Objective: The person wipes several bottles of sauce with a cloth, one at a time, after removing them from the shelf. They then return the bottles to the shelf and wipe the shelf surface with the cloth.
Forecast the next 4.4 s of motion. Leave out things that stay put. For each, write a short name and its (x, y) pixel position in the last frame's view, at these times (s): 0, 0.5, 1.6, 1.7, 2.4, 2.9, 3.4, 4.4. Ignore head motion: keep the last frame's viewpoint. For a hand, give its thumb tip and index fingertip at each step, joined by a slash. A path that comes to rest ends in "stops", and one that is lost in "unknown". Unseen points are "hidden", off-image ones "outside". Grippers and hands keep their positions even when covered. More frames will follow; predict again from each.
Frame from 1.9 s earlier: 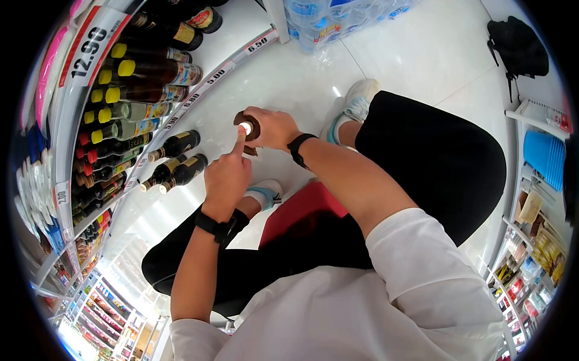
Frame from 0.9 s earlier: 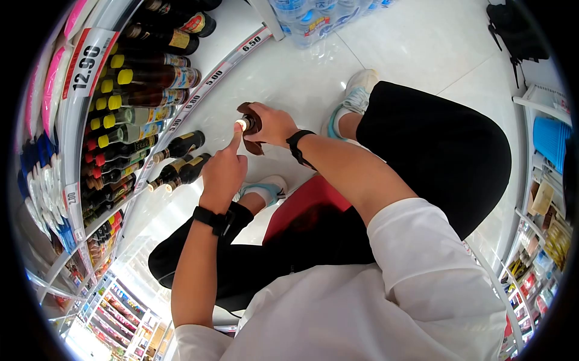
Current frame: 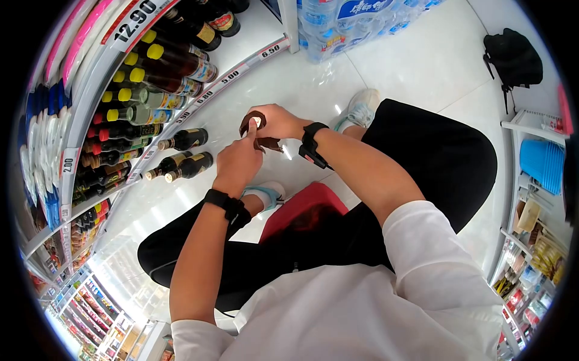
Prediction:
brown cloth: (257, 129) (262, 126) (314, 69) (311, 74) (304, 84) (298, 87) (291, 126) (254, 130)
dark sauce bottle with red label: (258, 123) (259, 122) (273, 123) (275, 123) (274, 124) (269, 130) (264, 136) (252, 137)
left hand: (254, 151)/(252, 120) (251, 151)/(251, 120) (255, 125)/(261, 122) (258, 124)/(262, 122) (253, 121)/(262, 117) (255, 133)/(253, 130) (257, 138)/(246, 136) (250, 135)/(249, 132)
right hand: (251, 134)/(248, 121) (255, 131)/(254, 114) (322, 77)/(328, 69) (323, 80)/(325, 74) (331, 94)/(322, 90) (321, 109)/(317, 100) (290, 132)/(297, 128) (249, 140)/(250, 124)

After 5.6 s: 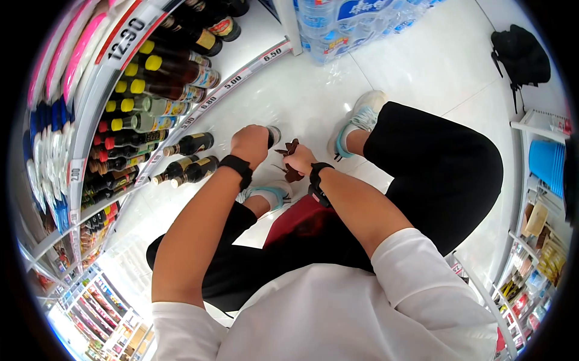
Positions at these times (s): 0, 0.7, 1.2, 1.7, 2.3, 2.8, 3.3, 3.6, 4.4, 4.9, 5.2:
brown cloth: (290, 162) (286, 149) (234, 179) (241, 113) (222, 166) (223, 183) (265, 174) (267, 184) (273, 24) (259, 37) (248, 45)
dark sauce bottle with red label: (271, 136) (259, 139) (250, 143) (250, 167) (254, 147) (240, 146) (251, 148) (256, 154) (226, 153) (221, 154) (216, 153)
left hand: (260, 141)/(258, 140) (242, 153)/(237, 153) (255, 196)/(251, 197) (268, 212)/(262, 211) (264, 215)/(259, 212) (255, 199)/(253, 200) (259, 194)/(257, 188) (257, 197)/(259, 194) (215, 172)/(212, 144) (204, 165)/(213, 143) (199, 160)/(208, 141)
right hand: (282, 156)/(289, 156) (279, 143)/(286, 139) (253, 203)/(239, 188) (259, 124)/(260, 102) (259, 142)/(230, 153) (254, 148)/(222, 166) (258, 150)/(253, 156) (262, 160)/(260, 164) outside outside/(267, 11) outside/(253, 21)

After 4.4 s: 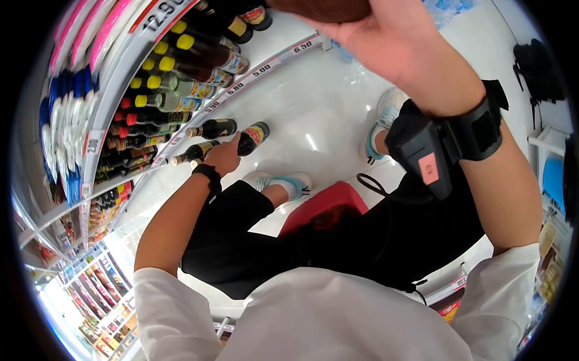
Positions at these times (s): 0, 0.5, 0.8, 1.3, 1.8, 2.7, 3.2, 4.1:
brown cloth: (321, 9) (310, 17) (296, 25) (288, 33) (279, 85) (277, 135) (268, 125) (264, 116)
dark sauce bottle with red label: (251, 139) (244, 140) (239, 139) (238, 138) (229, 142) (238, 135) stops
left hand: (237, 157)/(236, 129) (226, 149)/(237, 129) (221, 145)/(232, 126) (219, 143)/(230, 126) (221, 141)/(221, 135) outside outside outside
right hand: outside outside outside/(302, 4) outside/(286, 9) (281, 47)/(266, 69) (261, 146)/(267, 161) (255, 142)/(265, 160) (249, 133)/(261, 152)

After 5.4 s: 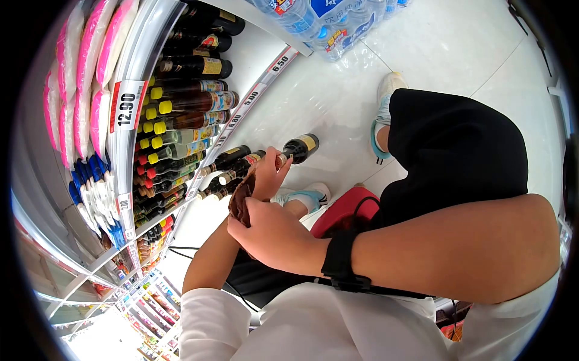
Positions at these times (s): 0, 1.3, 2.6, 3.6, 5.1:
brown cloth: (242, 200) (241, 197) (242, 199) (243, 205) (279, 158)
dark sauce bottle with yellow label: (299, 148) (300, 145) (294, 148) (294, 148) (275, 161)
left hand: (293, 160)/(280, 154) (296, 158)/(283, 151) (216, 121)/(194, 104) (200, 142)/(179, 139) (280, 157)/(288, 161)
right hand: (235, 220)/(251, 221) (236, 217)/(250, 218) (234, 216)/(250, 220) (234, 214)/(247, 219) (295, 176)/(272, 147)

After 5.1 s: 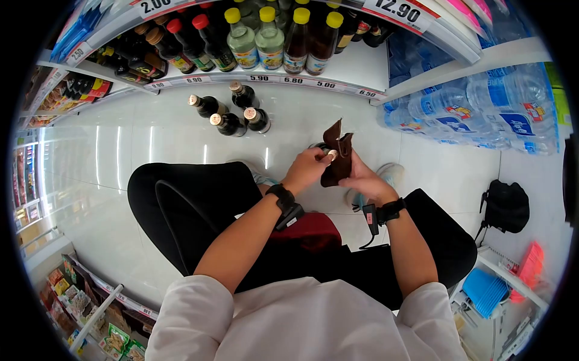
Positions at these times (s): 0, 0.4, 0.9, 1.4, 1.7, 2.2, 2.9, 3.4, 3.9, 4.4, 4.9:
brown cloth: (338, 155) (334, 155) (331, 151) (331, 151) (329, 150) (335, 166) (335, 164) (325, 153) (314, 151) (328, 164) (327, 142)
dark sauce bottle with yellow label: (326, 153) (332, 157) (331, 155) (331, 155) (330, 155) (334, 160) (338, 162) (331, 157) (333, 157) (331, 158) (336, 155)
left hand: (332, 153)/(324, 159) (335, 152)/(328, 152) (332, 155)/(317, 154) (333, 154)/(319, 153) (333, 155)/(319, 152) (332, 154)/(337, 144) (334, 165)/(330, 157) stops
right hand: (340, 180)/(336, 142) (325, 164)/(329, 146) (323, 159)/(329, 142) (324, 162)/(330, 141) (322, 165)/(329, 140) (347, 161)/(334, 151) (342, 159)/(330, 145) (333, 146)/(324, 142) (331, 148)/(319, 143) (342, 151)/(330, 150) (340, 136)/(325, 144)

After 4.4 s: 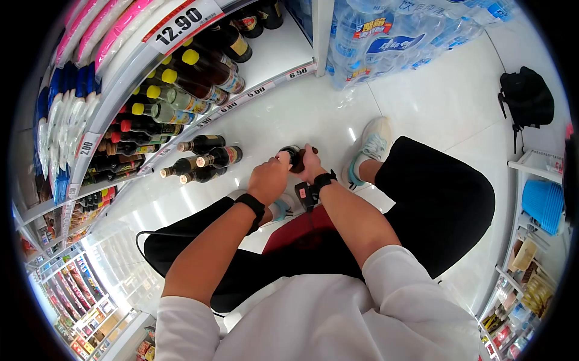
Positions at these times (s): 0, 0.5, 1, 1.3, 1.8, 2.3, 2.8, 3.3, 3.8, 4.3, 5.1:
brown cloth: (299, 159) (269, 147) (279, 150) (281, 151) (297, 152) (301, 166) (302, 127) outside (359, 37) (333, 51) (281, 188)
dark sauce bottle with yellow label: (289, 155) (281, 155) (284, 157) (286, 157) (288, 158) (290, 169) (285, 166) (288, 162) (255, 145) (239, 136) (245, 136)
left hand: (288, 164)/(278, 159) (288, 164)/(280, 159) (288, 166)/(279, 158) (288, 165)/(279, 160) (288, 166)/(280, 162) (291, 169)/(282, 163) (291, 168)/(280, 159) (285, 164)/(282, 162) (245, 149)/(243, 148) (226, 138)/(220, 131) (242, 109)/(235, 106)
right hand: (305, 140)/(297, 144) (276, 136)/(271, 149) (277, 147)/(277, 151) (280, 138)/(281, 146) (302, 136)/(291, 144) (306, 153)/(288, 154) (292, 99)/(297, 111) outside outside/(349, 5) outside/(319, 11) (268, 226)/(277, 201)

